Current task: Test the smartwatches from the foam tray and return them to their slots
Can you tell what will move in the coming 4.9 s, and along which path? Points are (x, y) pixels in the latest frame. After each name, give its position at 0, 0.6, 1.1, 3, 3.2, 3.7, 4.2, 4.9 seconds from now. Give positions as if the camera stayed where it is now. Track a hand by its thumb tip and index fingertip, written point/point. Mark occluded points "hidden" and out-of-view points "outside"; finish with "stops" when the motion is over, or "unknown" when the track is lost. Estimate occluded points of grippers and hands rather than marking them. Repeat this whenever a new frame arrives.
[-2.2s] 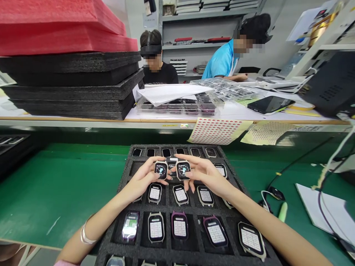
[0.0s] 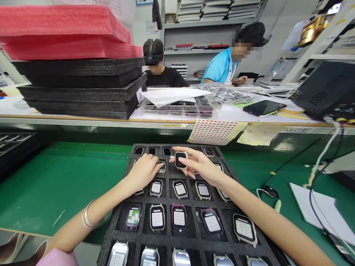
silver smartwatch: (161, 167) (166, 155) (166, 163) hidden (165, 168) (164, 163) stops
silver smartwatch: (181, 160) (186, 157) (187, 159) (196, 171) (189, 166) (185, 163) (188, 160) (188, 163)
left hand: (162, 163)/(159, 167) (170, 148)/(172, 154) (175, 165)/(174, 153) unknown
right hand: (179, 159)/(173, 147) (191, 155)/(180, 148) (191, 159)/(181, 148) (198, 177)/(179, 161) (193, 169)/(179, 158) (189, 162)/(178, 153) (189, 160)/(181, 146) (191, 160)/(181, 151)

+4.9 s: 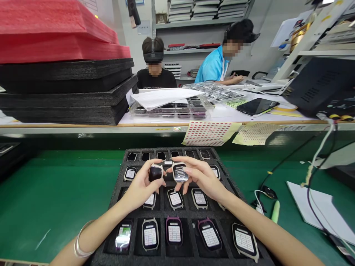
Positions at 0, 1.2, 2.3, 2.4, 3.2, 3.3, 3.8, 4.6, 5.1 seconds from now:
silver smartwatch: (156, 173) (154, 177) (152, 175) (152, 176) (156, 172) (157, 172) (159, 175) (156, 172) (163, 185)
left hand: (163, 178)/(163, 161) (160, 180)/(162, 168) (159, 178)/(160, 166) (158, 178)/(160, 166) (161, 179)/(161, 160) (161, 179)/(162, 159) (163, 175)/(165, 162) (164, 174)/(161, 161) (173, 193)/(168, 172)
right hand: (183, 168)/(172, 158) (180, 167)/(170, 156) (180, 166)/(170, 156) (180, 166)/(170, 156) (180, 164)/(171, 155) (181, 163)/(171, 155) (181, 163)/(171, 155) (179, 168)/(170, 156) (173, 181)/(167, 178)

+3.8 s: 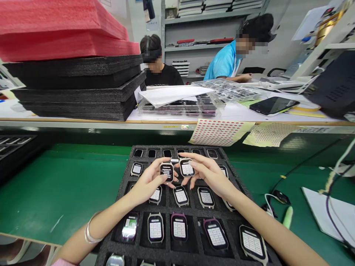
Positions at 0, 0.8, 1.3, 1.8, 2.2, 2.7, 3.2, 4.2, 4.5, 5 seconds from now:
silver smartwatch: (166, 172) (163, 169) (170, 182) (184, 194) (183, 193) (183, 194) (183, 195) (183, 196) (183, 197) (172, 185)
silver smartwatch: (187, 168) (186, 169) (181, 168) (175, 174) (174, 174) (175, 174) (175, 174) (175, 175) (174, 175) (182, 164)
left hand: (171, 173)/(172, 159) (171, 171)/(169, 158) (180, 191)/(175, 169) (196, 212)/(191, 176) (193, 209)/(188, 177) (194, 210)/(188, 176) (194, 213)/(188, 176) (194, 215)/(186, 177) (194, 215)/(187, 177) (180, 190)/(177, 168)
right hand: (189, 161)/(179, 153) (187, 166)/(178, 154) (181, 179)/(174, 175) (197, 202)/(173, 184) (192, 202)/(171, 186) (191, 203)/(172, 186) (192, 203)/(172, 185) (190, 206)/(174, 188) (189, 206)/(173, 188) (189, 172)/(175, 164)

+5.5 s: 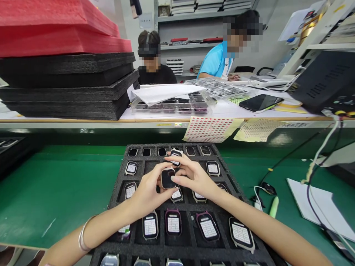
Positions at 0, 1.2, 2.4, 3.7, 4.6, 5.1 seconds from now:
silver smartwatch: (169, 178) (173, 189) (172, 188) (172, 189) (159, 173) (159, 171)
silver smartwatch: (176, 157) (167, 168) (167, 168) (167, 168) (175, 161) (181, 154)
left hand: (175, 188)/(173, 166) (181, 201)/(174, 173) (181, 199)/(174, 173) (181, 200)/(174, 173) (167, 181)/(160, 163) (167, 184)/(165, 158)
right hand: (172, 177)/(166, 159) (180, 195)/(165, 184) (178, 193)/(165, 186) (179, 194)/(166, 185) (174, 169)/(166, 158) (180, 156)/(177, 140)

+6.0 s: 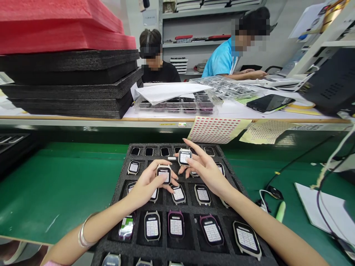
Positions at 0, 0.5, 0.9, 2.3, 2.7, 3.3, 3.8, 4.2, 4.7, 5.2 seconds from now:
silver smartwatch: (164, 175) (161, 172) (158, 173) hidden hidden (117, 227) (165, 192) (163, 192) (165, 194) (162, 196)
silver smartwatch: (185, 157) (189, 164) (190, 173) hidden hidden (199, 191) (198, 192) (196, 194) (199, 201) (197, 202)
left hand: (168, 173)/(171, 165) (164, 174)/(167, 160) (161, 183)/(165, 160) unknown
right hand: (186, 157)/(184, 138) (187, 158)/(181, 149) (189, 172)/(181, 152) unknown

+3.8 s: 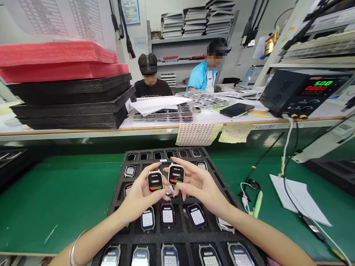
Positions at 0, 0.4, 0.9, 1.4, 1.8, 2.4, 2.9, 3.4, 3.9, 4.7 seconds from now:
silver smartwatch: (130, 171) (130, 171) (130, 171) (130, 171) (130, 171) (130, 171) (130, 171) (130, 170) (130, 171) (146, 167)
silver smartwatch: (155, 181) (154, 182) (155, 184) (153, 185) (152, 186) (152, 184) (150, 167) (147, 170) (147, 170) hidden
silver smartwatch: (176, 174) (176, 177) (178, 181) (176, 181) (177, 185) (173, 183) (164, 169) stops
left hand: (167, 189)/(162, 163) (161, 191)/(159, 161) (159, 186)/(160, 163) (162, 191)/(156, 162) (159, 185)/(160, 169) (162, 191)/(153, 161) (155, 173)/(154, 162) (131, 174)/(137, 167) (131, 175)/(131, 171) (155, 172)/(154, 158)
right hand: (177, 184)/(173, 157) (176, 185)/(171, 160) (178, 182)/(171, 163) (179, 189)/(171, 162) (178, 182)/(170, 165) (174, 198)/(168, 164) (166, 174)/(160, 160) (185, 172)/(178, 164) (185, 168)/(178, 161) (173, 183)/(172, 159)

